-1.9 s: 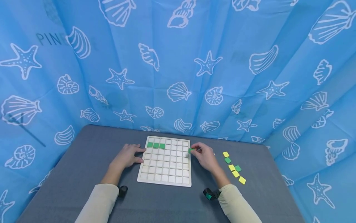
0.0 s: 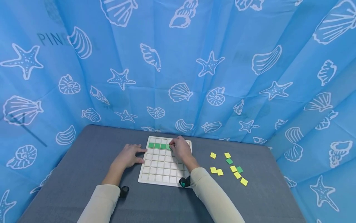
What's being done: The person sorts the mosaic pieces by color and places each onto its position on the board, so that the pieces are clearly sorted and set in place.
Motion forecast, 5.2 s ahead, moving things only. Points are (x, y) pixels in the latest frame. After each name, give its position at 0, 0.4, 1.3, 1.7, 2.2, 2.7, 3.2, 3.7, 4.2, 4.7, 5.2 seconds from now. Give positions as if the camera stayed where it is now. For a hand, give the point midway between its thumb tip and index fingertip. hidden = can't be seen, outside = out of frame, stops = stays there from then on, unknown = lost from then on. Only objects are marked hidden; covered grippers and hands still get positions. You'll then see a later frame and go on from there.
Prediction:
right hand: (173, 146) (172, 149) (178, 149) (185, 151) (195, 151) (207, 150) (221, 153) (231, 158) (234, 160) (234, 162) (231, 157)

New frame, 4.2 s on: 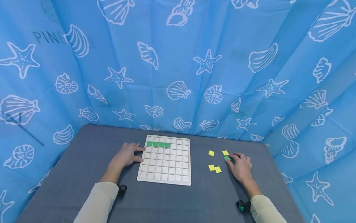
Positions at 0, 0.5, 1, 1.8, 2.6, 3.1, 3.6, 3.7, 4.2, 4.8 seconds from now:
green square tile: (227, 158) (227, 158) (225, 155) (208, 150) (193, 148) (185, 147) (178, 146) (177, 146) (173, 145) (172, 146)
right hand: (232, 158) (231, 160) (229, 155) (212, 148) (198, 147) (190, 145) (183, 144) (182, 144) (178, 144) (177, 146)

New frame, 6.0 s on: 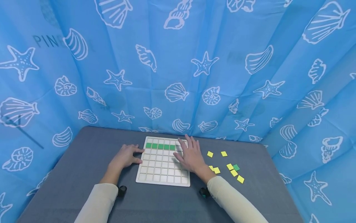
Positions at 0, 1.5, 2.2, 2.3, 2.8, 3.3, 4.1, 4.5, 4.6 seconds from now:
green square tile: (236, 167) (236, 167) (236, 167) (236, 167) (236, 167) (237, 168) (233, 161) (223, 155) (221, 155)
right hand: (180, 146) (213, 153) (234, 161) (236, 162) (239, 166) (240, 169) (236, 161) (226, 155) (224, 155)

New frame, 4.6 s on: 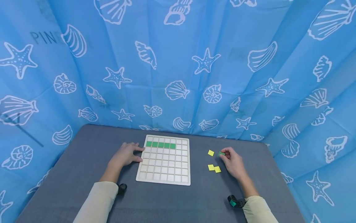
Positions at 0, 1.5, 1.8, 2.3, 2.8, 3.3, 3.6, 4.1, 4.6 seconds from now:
green square tile: (222, 154) (186, 146) (182, 146) (178, 146) stops
right hand: (225, 154) (191, 145) (187, 144) (183, 145) (182, 146) (181, 144) (185, 145) (197, 147) (212, 147)

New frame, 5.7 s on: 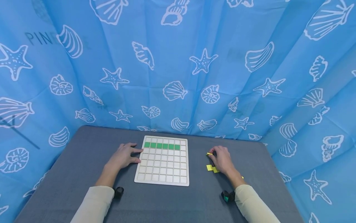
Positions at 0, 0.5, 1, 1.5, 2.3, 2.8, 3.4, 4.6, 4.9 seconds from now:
yellow square tile: (209, 154) (202, 148) (190, 145) (178, 145) (165, 147) (155, 148) (148, 149) stops
right hand: (213, 154) (206, 149) (193, 144) (182, 144) (169, 146) (160, 147) (153, 149) (149, 152) (149, 151)

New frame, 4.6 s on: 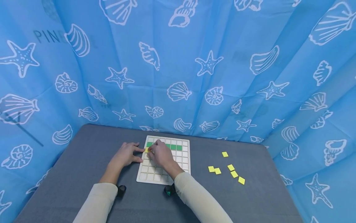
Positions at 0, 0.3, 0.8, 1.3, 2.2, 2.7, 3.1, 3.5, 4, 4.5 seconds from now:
right hand: (151, 152) (152, 150) (157, 150) (167, 151) (189, 153) (204, 158) (211, 162) (214, 164) (215, 168) (215, 169)

